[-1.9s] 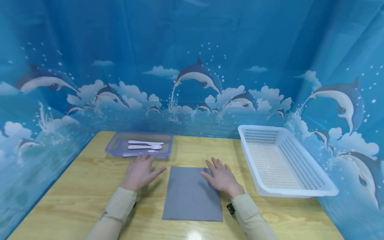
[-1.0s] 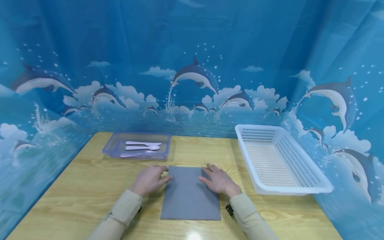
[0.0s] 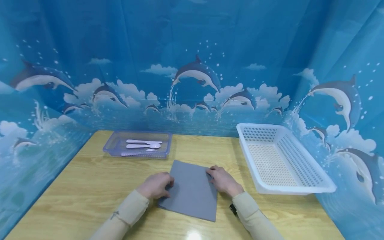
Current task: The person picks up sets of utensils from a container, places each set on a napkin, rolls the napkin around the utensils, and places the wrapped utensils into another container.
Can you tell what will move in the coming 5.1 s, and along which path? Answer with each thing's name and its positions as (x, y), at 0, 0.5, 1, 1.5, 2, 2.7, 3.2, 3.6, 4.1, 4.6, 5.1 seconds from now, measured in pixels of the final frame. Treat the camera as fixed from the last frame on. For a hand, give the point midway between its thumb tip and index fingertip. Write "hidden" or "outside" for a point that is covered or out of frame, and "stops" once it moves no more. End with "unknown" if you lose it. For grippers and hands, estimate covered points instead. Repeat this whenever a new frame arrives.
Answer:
left hand: (168, 194) (169, 188) (171, 186) (173, 183) (172, 179) (145, 156) (124, 149) (121, 149) (122, 150) stops
right hand: (208, 176) (212, 180) (215, 186) (218, 189) (217, 182) (190, 170) (174, 160) (158, 153) (149, 151) (149, 157) (149, 159)

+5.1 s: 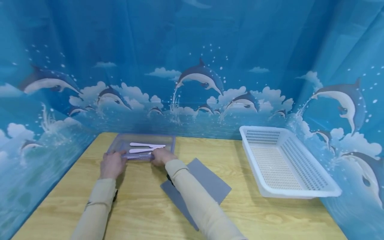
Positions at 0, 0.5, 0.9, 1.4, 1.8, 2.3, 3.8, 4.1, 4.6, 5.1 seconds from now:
white plastic fork: (142, 155) (142, 156) (145, 151) (147, 150) (151, 148) (154, 142) (196, 159) (195, 163) stops
right hand: (153, 162) (152, 163) (150, 162) (151, 152) (150, 146) (153, 140) (194, 149) (192, 153) stops

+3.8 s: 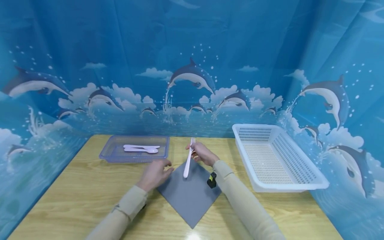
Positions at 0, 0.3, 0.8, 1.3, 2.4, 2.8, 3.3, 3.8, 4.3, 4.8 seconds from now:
white plastic fork: (190, 158) (187, 161) (188, 164) (188, 164) (188, 169) (187, 172) (186, 173) (183, 173) (183, 174) (184, 170)
left hand: (172, 168) (178, 174) (181, 182) (182, 187) stops
right hand: (188, 149) (186, 152) (188, 154) (188, 153) (189, 157) (190, 159) (190, 161) (191, 161) (191, 161) (191, 158)

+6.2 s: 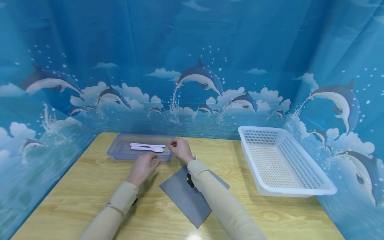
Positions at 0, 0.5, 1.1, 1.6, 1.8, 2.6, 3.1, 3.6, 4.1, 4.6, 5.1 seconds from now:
white plastic spoon: (148, 149) (148, 149) (146, 148) (147, 150) (146, 149) (149, 147) (152, 143) (163, 142) (175, 142) (193, 143) (199, 150)
left hand: (159, 160) (144, 154) (145, 155) (144, 155) (143, 155) (144, 156) (144, 156) (148, 155) (162, 159) (175, 170) (180, 181)
right hand: (168, 146) (156, 151) (147, 150) (149, 152) (150, 153) (154, 149) (162, 137) (174, 133) (184, 132) (198, 128) (199, 135)

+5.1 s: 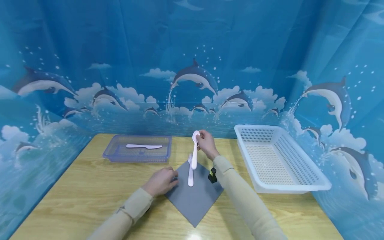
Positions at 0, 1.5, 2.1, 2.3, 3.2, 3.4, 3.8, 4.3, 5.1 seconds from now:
white plastic spoon: (195, 149) (181, 171) (180, 170) (180, 169) (179, 166) stops
left hand: (177, 181) (176, 188) (176, 188) (176, 188) (177, 188) (176, 187) (171, 175) (162, 163) (141, 155)
right hand: (195, 135) (186, 157) (186, 157) (186, 157) (188, 150) (187, 149) (180, 146) (167, 145) (153, 151)

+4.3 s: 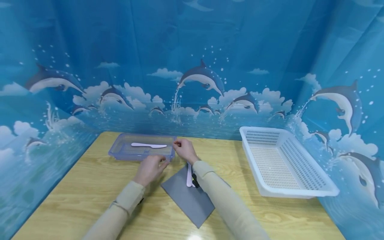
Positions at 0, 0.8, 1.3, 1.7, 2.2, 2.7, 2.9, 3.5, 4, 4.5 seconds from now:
white plastic knife: (149, 145) (149, 145) (147, 147) (148, 148) (149, 149) (149, 149) (151, 149) (167, 139) (185, 142) (192, 155)
left hand: (167, 163) (146, 154) (142, 158) (142, 160) (143, 160) (143, 160) (143, 160) (145, 158) (155, 156) (168, 160)
right hand: (171, 145) (158, 150) (155, 154) (153, 154) (151, 153) (153, 156) (156, 153) (172, 129) (191, 130) (192, 142)

